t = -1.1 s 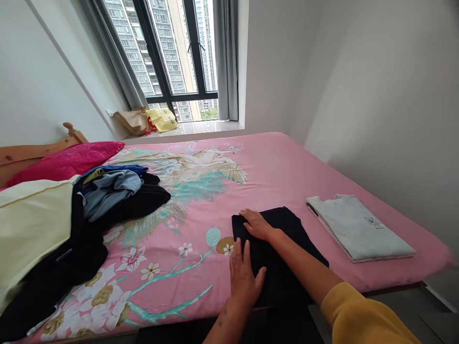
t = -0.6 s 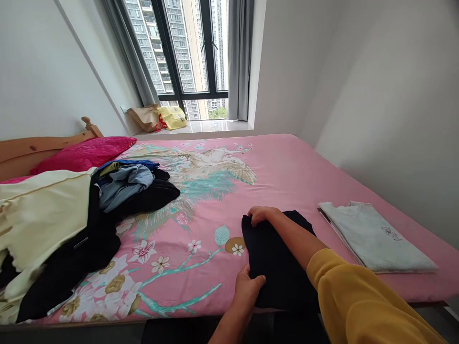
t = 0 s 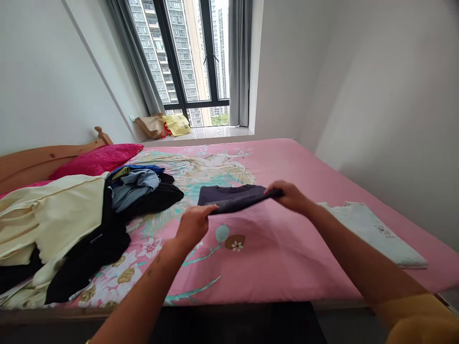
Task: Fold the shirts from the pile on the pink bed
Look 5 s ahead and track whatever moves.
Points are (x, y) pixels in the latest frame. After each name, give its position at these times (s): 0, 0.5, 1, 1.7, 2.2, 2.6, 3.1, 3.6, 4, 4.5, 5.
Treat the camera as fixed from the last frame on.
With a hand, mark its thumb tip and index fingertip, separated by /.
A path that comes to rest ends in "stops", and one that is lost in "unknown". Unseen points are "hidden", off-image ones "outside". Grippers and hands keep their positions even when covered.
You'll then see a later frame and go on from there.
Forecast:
dark navy folded shirt: (235, 198) (235, 246) (232, 247) (234, 245) (235, 245) (235, 245) (237, 244) (237, 245) (237, 246) (234, 245) (236, 243)
left hand: (204, 218)/(218, 210) (199, 289)/(217, 276) (199, 242)/(202, 238) (204, 234)/(201, 233) (204, 228)/(202, 237) (209, 228)/(205, 234) (208, 223)/(204, 228) (208, 214)/(206, 216) (200, 213)/(201, 212) (214, 233)/(209, 221) (207, 268)/(196, 255)
right hand: (273, 198)/(267, 196) (284, 277)/(270, 269) (251, 259)/(246, 251) (278, 272)/(272, 269) (278, 272)/(272, 270) (278, 272)/(272, 270) (274, 253)/(272, 250) (258, 211)/(262, 214) (264, 211)/(267, 210) (248, 231)/(252, 220) (272, 276)/(282, 257)

